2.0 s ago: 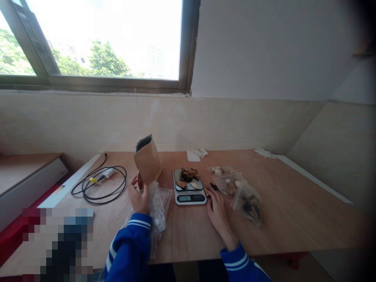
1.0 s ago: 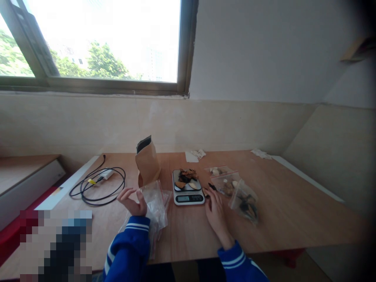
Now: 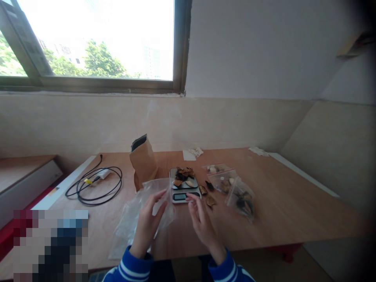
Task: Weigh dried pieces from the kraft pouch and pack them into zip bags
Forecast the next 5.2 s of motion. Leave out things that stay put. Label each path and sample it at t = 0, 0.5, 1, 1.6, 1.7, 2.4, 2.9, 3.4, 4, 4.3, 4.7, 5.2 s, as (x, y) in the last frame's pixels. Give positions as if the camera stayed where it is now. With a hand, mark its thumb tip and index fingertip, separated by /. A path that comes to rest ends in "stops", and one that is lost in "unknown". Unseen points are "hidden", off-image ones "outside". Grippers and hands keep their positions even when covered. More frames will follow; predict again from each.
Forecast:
clear zip bag: (157, 197) (174, 198) (166, 187) (168, 189) (169, 189) (168, 191) stops
pale dried slice: (190, 183) (190, 183) (189, 184) (185, 173) (181, 171) hidden hidden hidden hidden hidden hidden hidden
bunch of dark dried strips: (180, 175) (180, 175) (180, 175) (180, 175) (180, 175) (180, 175) (181, 175) (181, 174) (181, 177) (182, 170) (174, 174) (168, 186)
left hand: (166, 205)/(166, 193) (163, 193)/(159, 184) (156, 185)/(155, 180) (158, 186)/(159, 180) (158, 186)/(159, 181) (156, 187)/(157, 182) stops
right hand: (192, 205)/(187, 197) (195, 195)/(190, 199) (194, 187)/(191, 182) (189, 175)/(187, 173) (186, 174)/(184, 170) (183, 187)/(179, 185) (180, 178)/(177, 174) (179, 177)/(178, 168) (181, 181)/(178, 174) (184, 174)/(183, 169) (177, 175)/(174, 173) (177, 172)/(175, 171)

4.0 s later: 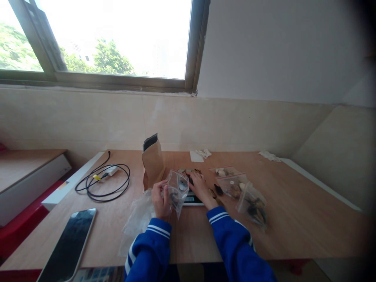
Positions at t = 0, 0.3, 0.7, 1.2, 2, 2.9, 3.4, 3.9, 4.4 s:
bunch of dark dried strips: (189, 178) (190, 171) (184, 174) (177, 186) hidden hidden hidden hidden hidden
bunch of brown dried pieces: (197, 172) hidden hidden hidden (196, 176) (195, 169) (185, 180) (180, 184) (176, 184)
right hand: (189, 181)/(186, 174) (193, 175)/(191, 169) (187, 176)/(183, 173) (186, 172)/(184, 171) (193, 176)/(195, 172) (189, 170)/(190, 166) (182, 173)/(180, 171) (180, 176)/(179, 174) (182, 181)/(187, 174)

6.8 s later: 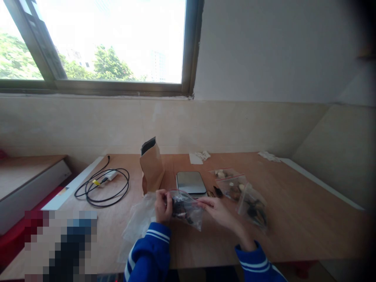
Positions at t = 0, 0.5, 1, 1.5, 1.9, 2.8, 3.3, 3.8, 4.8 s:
clear zip bag: (184, 208) (187, 205) (193, 202) (193, 204) stops
left hand: (169, 195)/(168, 196) (175, 196)/(175, 195) (177, 193)/(175, 193) (178, 193)/(177, 194) (178, 191)/(177, 193) (179, 193)/(178, 193) (179, 193)/(178, 192) (181, 194)/(180, 193) (180, 194)/(179, 195)
right hand: (198, 202)/(193, 203) (198, 203)/(191, 200) (211, 191)/(206, 193) (213, 197)/(208, 198) (214, 197)/(210, 197) (217, 198)/(211, 198) (218, 198)/(212, 199) (213, 199)/(210, 197) (211, 199)/(210, 197)

